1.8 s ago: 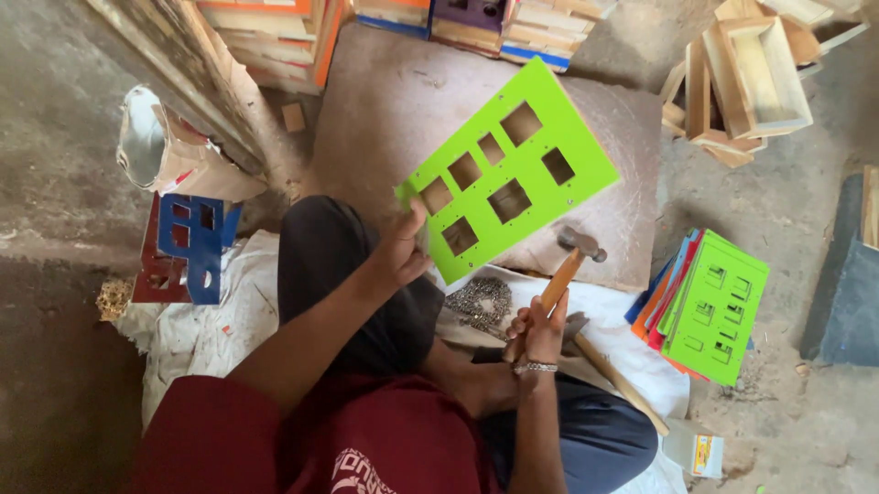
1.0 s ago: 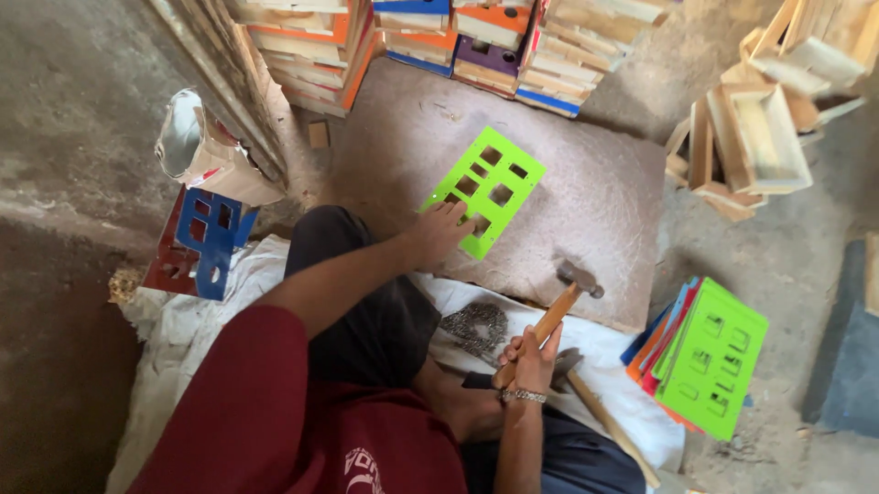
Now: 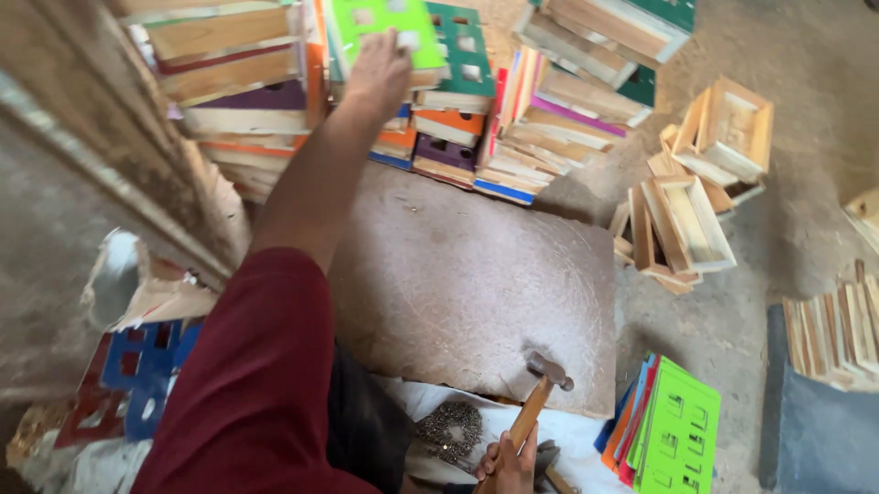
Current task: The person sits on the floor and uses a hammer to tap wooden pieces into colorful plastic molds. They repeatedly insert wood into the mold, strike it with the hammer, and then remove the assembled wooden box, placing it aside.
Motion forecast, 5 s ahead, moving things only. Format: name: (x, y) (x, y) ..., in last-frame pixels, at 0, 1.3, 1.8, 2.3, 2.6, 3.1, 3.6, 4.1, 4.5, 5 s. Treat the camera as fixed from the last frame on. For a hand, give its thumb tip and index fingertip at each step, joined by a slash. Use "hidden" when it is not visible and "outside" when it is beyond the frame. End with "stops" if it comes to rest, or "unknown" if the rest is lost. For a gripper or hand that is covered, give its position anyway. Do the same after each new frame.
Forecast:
ball-peen hammer with wooden handle: (529, 412) (564, 382) (542, 395) (524, 423) (524, 414) (615, 341) (523, 435) (572, 322) (463, 341) (535, 411)
wooden box with green cover: (385, 30) hidden (393, 77) (393, 77) (393, 77) hidden hidden hidden hidden hidden
open wooden box: (691, 224) hidden (457, 317) (432, 327) (463, 295) (452, 290) (441, 300) (486, 282) (482, 286) (427, 312)
right hand: (507, 431)/(534, 418) (541, 391)/(533, 389) (518, 408)/(516, 409) (506, 429)/(505, 414) (505, 420)/(535, 401) (560, 381)/(602, 362) (494, 475)/(533, 439) (493, 406)/(542, 390) (445, 392)/(477, 357) (507, 430)/(541, 407)

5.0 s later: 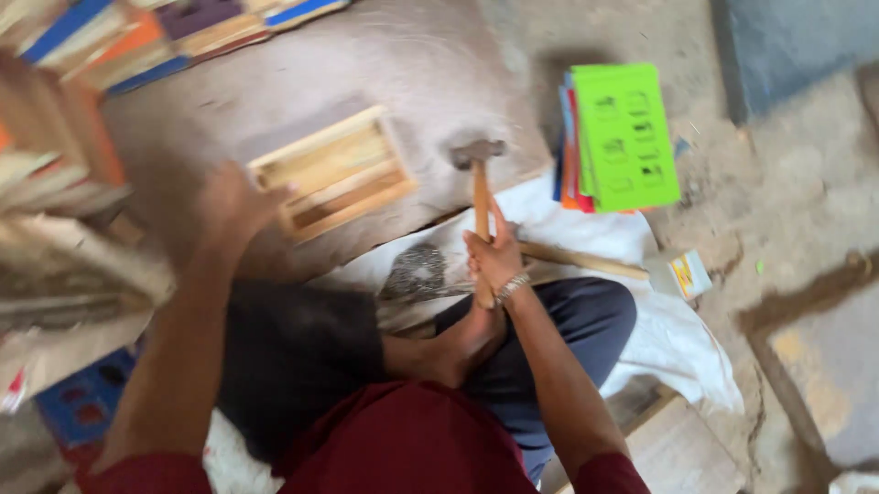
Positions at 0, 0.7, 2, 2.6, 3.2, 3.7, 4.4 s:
ball-peen hammer with wooden handle: (481, 206) (474, 166) (460, 163) (460, 163) (460, 163) (460, 163) (476, 196)
green plastic plate with cutouts: (625, 137) (609, 153) (339, 164) (339, 159) (336, 163) (328, 162) (328, 162)
left hand: (278, 187)/(259, 204) (590, 171)/(587, 169) (255, 169)/(236, 154) (256, 151)/(253, 139) (266, 189)/(268, 189) (278, 206)/(271, 204) (409, 282)/(411, 280)
right hand: (462, 238)/(490, 199) (456, 241)/(465, 222) (390, 202)/(386, 149) (379, 197)/(367, 174) (386, 180)/(393, 152) (434, 190)/(457, 151) (468, 250)/(474, 247)

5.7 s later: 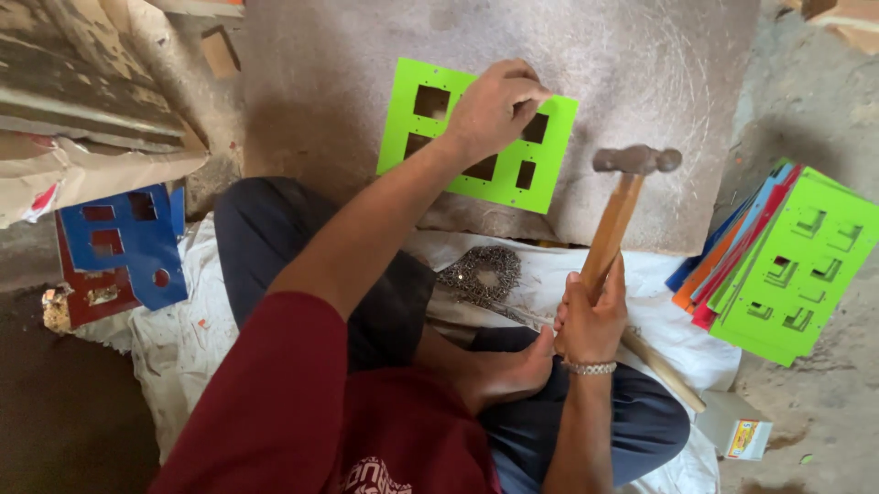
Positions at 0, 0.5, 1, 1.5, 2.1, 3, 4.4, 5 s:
ball-peen hammer with wooden handle: (614, 226) (573, 161) (562, 159) (765, 293) (588, 214) (618, 279) (618, 286) (554, 221)
left hand: (535, 101)/(545, 95) (532, 99)/(526, 53) (531, 98)/(521, 50) (516, 90)/(514, 48) (520, 95)/(521, 62) (494, 305)/(493, 301) (436, 87)/(442, 83) (439, 82)/(443, 78)
right hand: (571, 278)/(608, 249) (545, 230)/(582, 187) (543, 232)/(576, 188) (624, 250)/(696, 258) (546, 269)/(599, 241) (585, 310)/(624, 280) (587, 315)/(630, 283) (515, 285)/(566, 243)

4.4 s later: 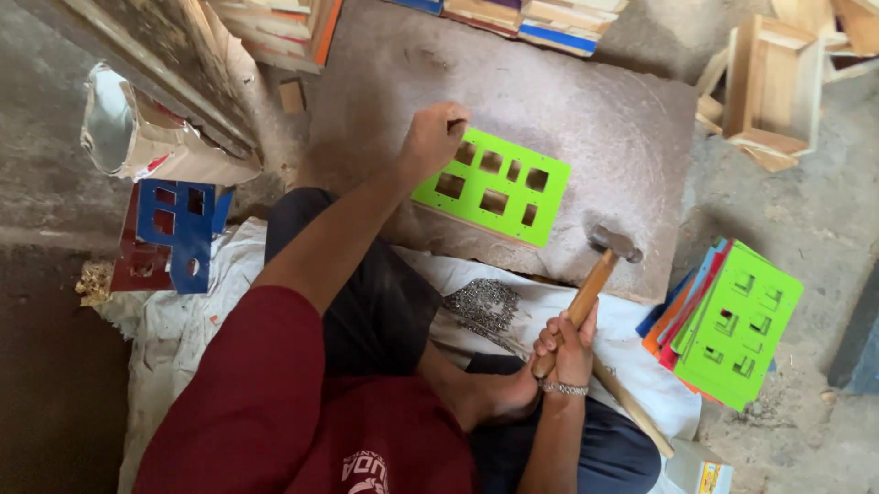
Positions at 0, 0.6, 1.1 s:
ball-peen hammer with wooden handle: (588, 295) (545, 230) (504, 164)
right hand: (564, 317)/(596, 297) (511, 277)/(552, 247) (488, 220)/(514, 185)

